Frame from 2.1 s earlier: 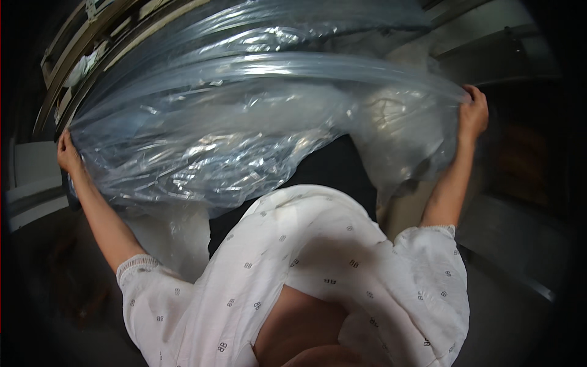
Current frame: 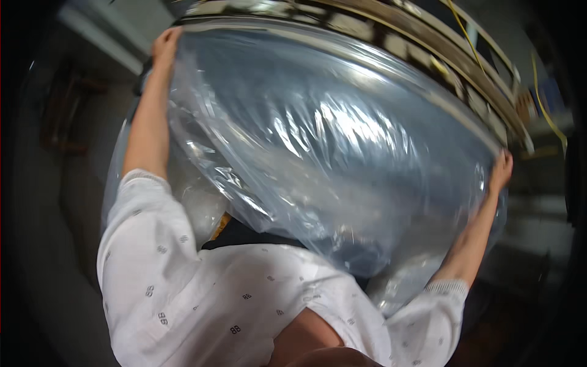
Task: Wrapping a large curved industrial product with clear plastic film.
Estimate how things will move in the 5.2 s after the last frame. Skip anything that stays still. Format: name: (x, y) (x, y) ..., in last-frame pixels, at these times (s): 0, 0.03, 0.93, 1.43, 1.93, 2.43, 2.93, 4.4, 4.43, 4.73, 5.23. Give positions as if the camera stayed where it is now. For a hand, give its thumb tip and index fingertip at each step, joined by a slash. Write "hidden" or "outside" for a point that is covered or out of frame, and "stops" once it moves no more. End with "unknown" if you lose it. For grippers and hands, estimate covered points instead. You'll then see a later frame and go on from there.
large clear plastic sheet: (326, 147) (324, 145) (321, 134) (325, 134) (338, 159) (306, 167) (310, 162) (388, 220) (390, 210) (383, 179) (321, 170)
left hand: (167, 36)/(165, 35) (173, 33)/(172, 32) (170, 26)/(171, 29) (159, 28)/(159, 28) (143, 46)/(139, 42) (389, 135)/(394, 118) (420, 137)/(432, 123) (142, 58)/(142, 57) (141, 60)/(142, 59) (143, 71)/(144, 71) (177, 47)/(174, 46)
right hand: (498, 141)/(499, 139) (499, 144)/(500, 143) (499, 137)/(505, 144) (494, 142)/(493, 150) (485, 169)/(485, 171) (489, 172)/(489, 174) (490, 183)/(489, 178) (522, 249)/(526, 245) (536, 233)/(541, 230) (495, 182)/(500, 174) (503, 174)/(506, 174)

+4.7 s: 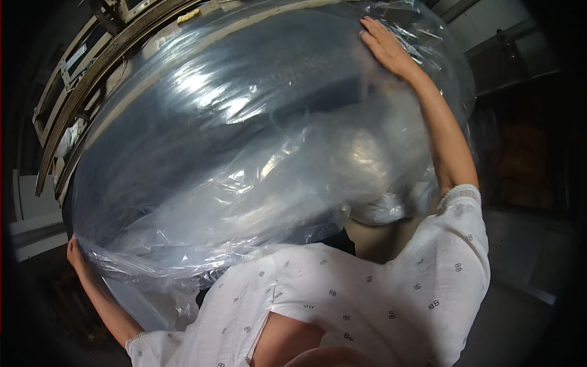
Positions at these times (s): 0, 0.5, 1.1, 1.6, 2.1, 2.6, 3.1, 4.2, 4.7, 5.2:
large clear plastic sheet: (261, 138) (205, 188) (160, 214) (155, 222) (204, 166) (225, 157) (217, 155) (206, 151) (207, 153) (197, 152)
left hand: (73, 239)/(74, 238) (68, 209)/(68, 208) (64, 199)/(64, 196) (63, 202)/(63, 199) (63, 220)/(62, 218) (67, 241)/(65, 240) (65, 249)/(64, 248) (55, 223)/(55, 221) (55, 202)/(55, 199) (53, 209)/(57, 207)
right hand: (363, 30)/(363, 18) (377, 16)/(382, 13) (83, 217)/(80, 197) (329, 89)/(306, 75) (388, 31)/(388, 26) (333, 29)/(341, 24) (309, 21)/(315, 20) outside outside outside

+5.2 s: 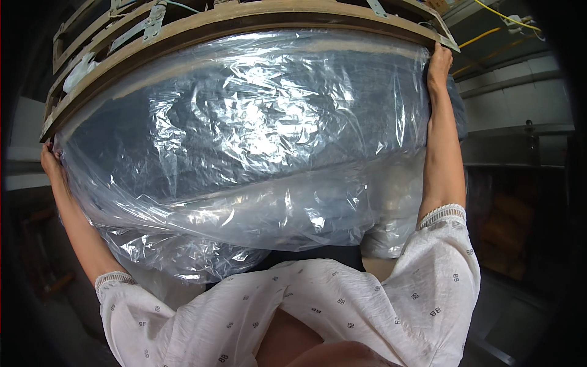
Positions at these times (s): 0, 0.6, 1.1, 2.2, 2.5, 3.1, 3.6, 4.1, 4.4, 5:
large clear plastic sheet: (252, 147) (247, 178) (263, 186) (355, 183) (338, 187) (322, 156) (308, 144) (232, 171) (204, 171) (219, 237)
right hand: (435, 42)/(436, 47) (395, 81)/(387, 79) (371, 94)/(364, 82) (429, 94)/(431, 83) (392, 107)/(396, 100) (498, 114)/(497, 107) (444, 84)/(445, 74) (449, 61)/(450, 54) (110, 103)/(113, 101) (505, 248)/(517, 233)

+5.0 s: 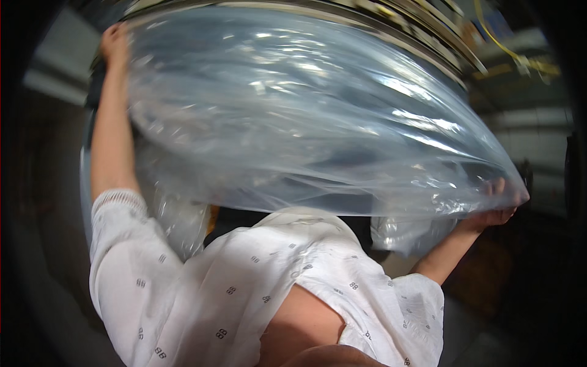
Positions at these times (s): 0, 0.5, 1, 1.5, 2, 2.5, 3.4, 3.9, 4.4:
large clear plastic sheet: (307, 119) (356, 126) (332, 129) (321, 121) (326, 131) (305, 106) (288, 95) (314, 91) (354, 117)
left hand: (129, 22)/(124, 23) (107, 51)/(103, 53) (79, 79)/(75, 79) (83, 76)/(78, 78) (37, 153)/(37, 146) (99, 44)/(96, 49) (128, 21)/(128, 24) (106, 37)/(107, 37) (205, 6)/outside
right hand: (502, 202)/(510, 192) (492, 146)/(506, 137) (452, 109)/(463, 104) (444, 84)/(443, 85) (424, 67)/(427, 63) (463, 79)/(466, 77) (464, 81)/(469, 87) (469, 83)/(467, 80) (444, 121)/(450, 111)

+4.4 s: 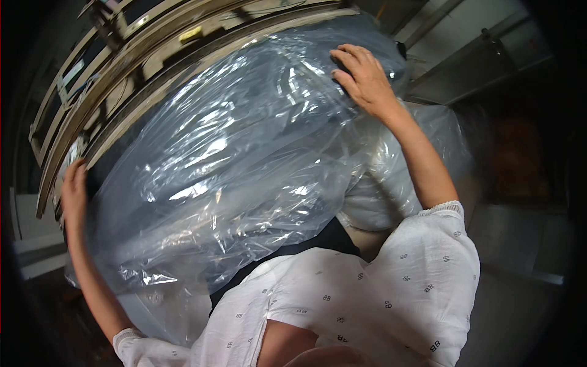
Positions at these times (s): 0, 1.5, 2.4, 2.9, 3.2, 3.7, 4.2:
large clear plastic sheet: (238, 161) (219, 196) (183, 175) (192, 162) (200, 151) (187, 167) (213, 163)
left hand: (77, 176)/(75, 166) (105, 289)/(105, 291) (60, 230)/(60, 226) (62, 185)/(62, 187) (61, 193)/(61, 193) (53, 227)/(57, 224) (79, 211)/(65, 207)
right hand: (340, 73)/(340, 53) (269, 43)/(275, 41) outside (273, 14)/(287, 9) (289, 8)/(305, 5) (274, 40)/(282, 36) (331, 38)/(329, 36)

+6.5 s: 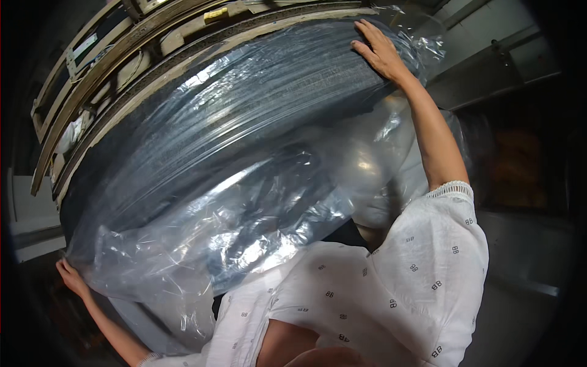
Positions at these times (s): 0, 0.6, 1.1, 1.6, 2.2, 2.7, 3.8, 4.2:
large clear plastic sheet: (234, 161) (189, 169) (220, 140) (212, 132) (210, 102) stops
large clear plastic sheet: hidden hidden (394, 163) (387, 171) (455, 200) (430, 207) (190, 261) (168, 259)
left hand: (62, 271)/(63, 271) (51, 229)/(48, 230) (132, 150)/(133, 158) (134, 108)/(134, 115) (331, 182)/(332, 127) (321, 216)/(311, 207) (99, 239)/(89, 234) (91, 217)/(87, 214)
right hand: (353, 42)/(357, 23) (408, 27)/(402, 25) (364, 131)/(369, 136) (412, 180)/(407, 180) (421, 197)/(418, 190) (460, 161)/(461, 150) (177, 210)/(145, 188) (172, 208)/(145, 182)

